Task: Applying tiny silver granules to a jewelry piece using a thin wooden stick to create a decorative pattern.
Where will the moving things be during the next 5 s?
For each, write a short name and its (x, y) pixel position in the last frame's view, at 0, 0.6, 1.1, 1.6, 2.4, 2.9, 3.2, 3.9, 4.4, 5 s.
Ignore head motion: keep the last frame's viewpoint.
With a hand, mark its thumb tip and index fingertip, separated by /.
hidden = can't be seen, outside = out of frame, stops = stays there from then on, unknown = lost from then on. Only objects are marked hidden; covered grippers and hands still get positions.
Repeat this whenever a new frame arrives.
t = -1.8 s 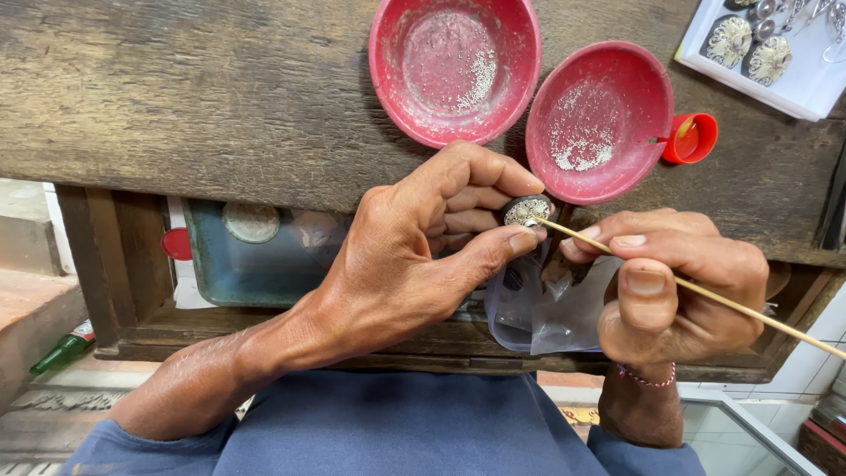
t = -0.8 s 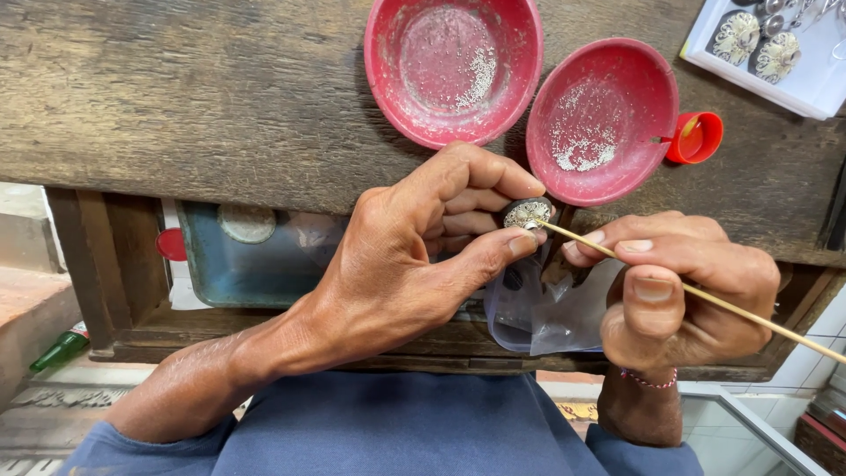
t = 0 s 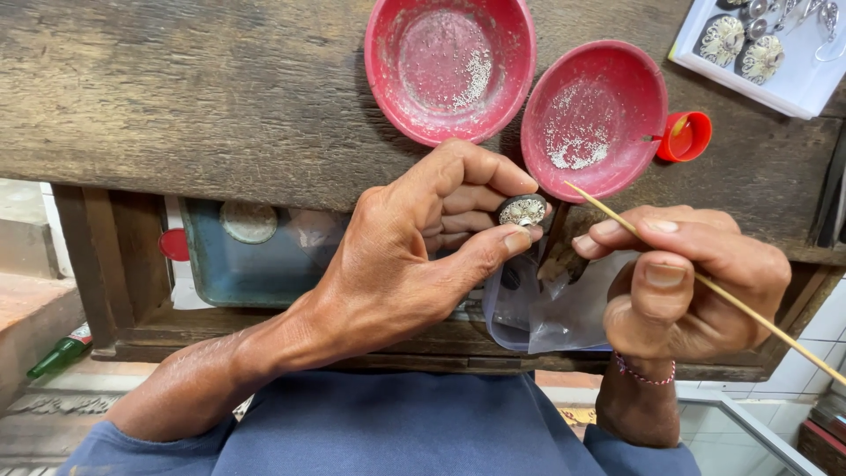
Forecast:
round dark and silver jewelry piece: (522, 212) (530, 219) (536, 224) (539, 222) (538, 219) (535, 218) (535, 222) (534, 225) (528, 226) (524, 228)
thin wooden stick: (706, 282) (714, 276) (724, 265) (727, 258) (724, 252) (722, 254) (723, 257) (720, 257) stops
left hand: (529, 240)/(526, 191) (531, 251)/(537, 194) (537, 258)/(543, 200) (533, 259)/(553, 191) (536, 254)/(547, 190) (533, 252)/(544, 190) (536, 256)/(542, 193) (535, 256)/(543, 200) (528, 252)/(541, 203) (527, 249)/(544, 205)
right hand: (668, 248)/(653, 223) (680, 242)/(675, 220) (702, 233)/(688, 201) (706, 224)/(693, 196) (707, 216)/(694, 197) (698, 216)/(684, 195) (696, 215)/(683, 194) stops

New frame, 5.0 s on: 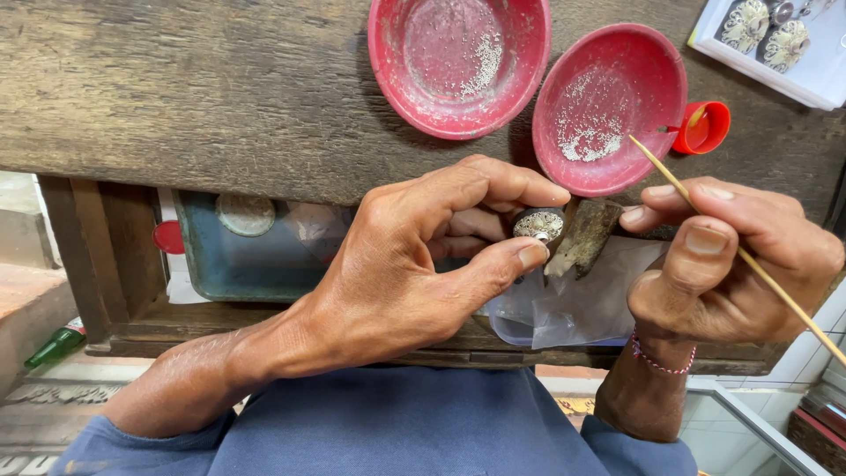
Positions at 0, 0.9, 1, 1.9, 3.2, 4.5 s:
left hand: (542, 247)/(561, 202) (549, 263)/(561, 191) (549, 263)/(562, 188) (542, 258)/(563, 183) (543, 252)/(566, 191) (543, 255)/(549, 204)

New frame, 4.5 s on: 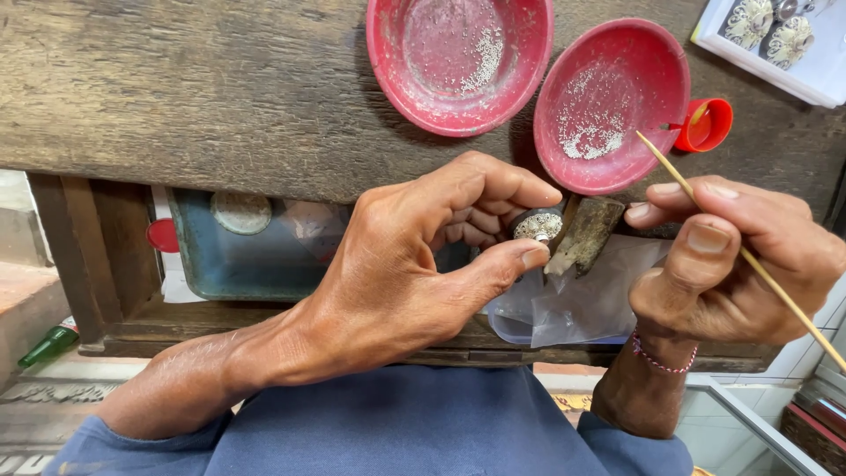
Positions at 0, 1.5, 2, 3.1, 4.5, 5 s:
thin wooden stick: (742, 250) (747, 251) (746, 240) (756, 246) outside outside
right hand: (719, 205)/(705, 184) (709, 204)/(720, 182) (711, 195)/(719, 181) (730, 212)/(739, 204) (815, 149)/(807, 149) outside/(830, 167)

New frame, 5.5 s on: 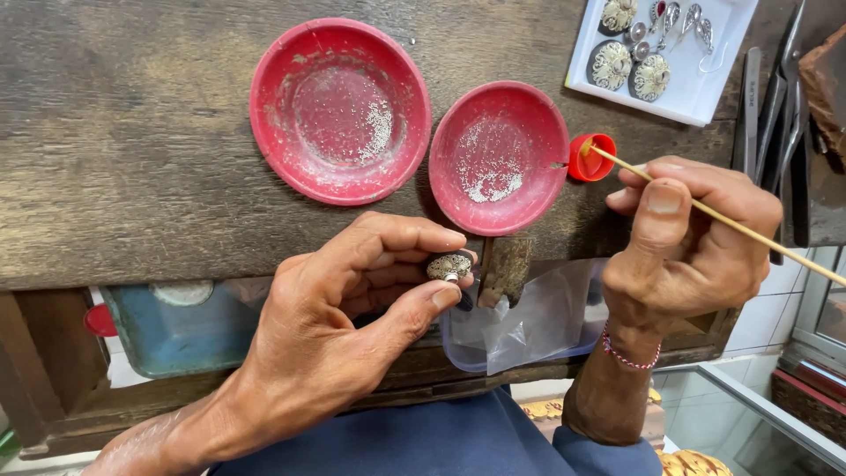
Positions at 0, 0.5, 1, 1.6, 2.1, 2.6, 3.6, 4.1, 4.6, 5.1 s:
thin wooden stick: (719, 216) (716, 217) (717, 218) (711, 225) (627, 292) (617, 305) (614, 306) (611, 303) (612, 303) (614, 309)
left hand: (449, 294)/(455, 243) (450, 297)/(455, 245) (452, 297)/(451, 245) (455, 297)/(451, 248) (450, 292)/(438, 246) (450, 299)/(442, 252) stops
right hand: (675, 180)/(673, 176) (672, 178)/(669, 176) (668, 178)/(666, 173) (692, 201)/(688, 196) (620, 287)/(624, 266) (588, 294)/(585, 267) (587, 294)/(579, 263) (583, 292)/(578, 263) (583, 292)/(580, 263) (584, 297)/(590, 271)

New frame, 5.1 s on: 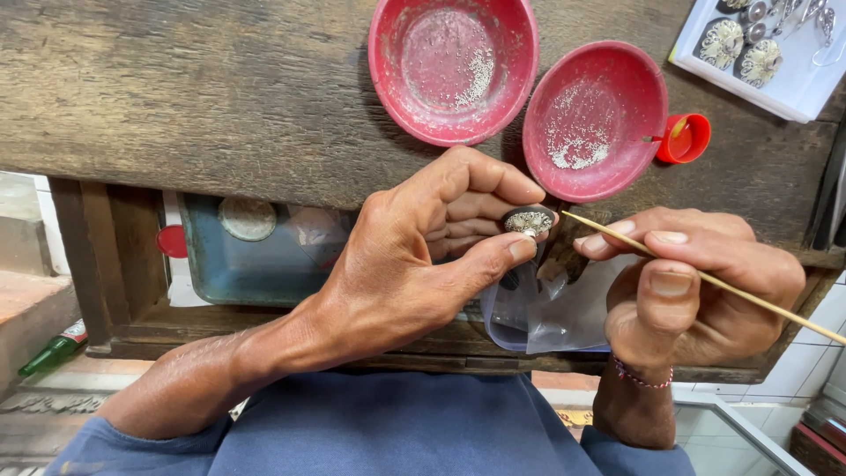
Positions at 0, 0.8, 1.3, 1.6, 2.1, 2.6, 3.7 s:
thin wooden stick: (703, 276) (692, 290) (687, 288) (688, 286) (692, 278) (713, 257) (722, 211)
left hand: (531, 248)/(530, 202) (531, 246)/(529, 201) (529, 245)/(528, 201) (529, 244)/(528, 201) (530, 245)/(531, 203) (529, 244)/(532, 203) (525, 227)/(534, 191)
right hand: (674, 259)/(678, 239) (647, 260)/(643, 249) (634, 259)/(634, 245) (636, 254)/(626, 241) (648, 251)/(637, 240) (669, 225)/(662, 213) (690, 176)/(688, 186)

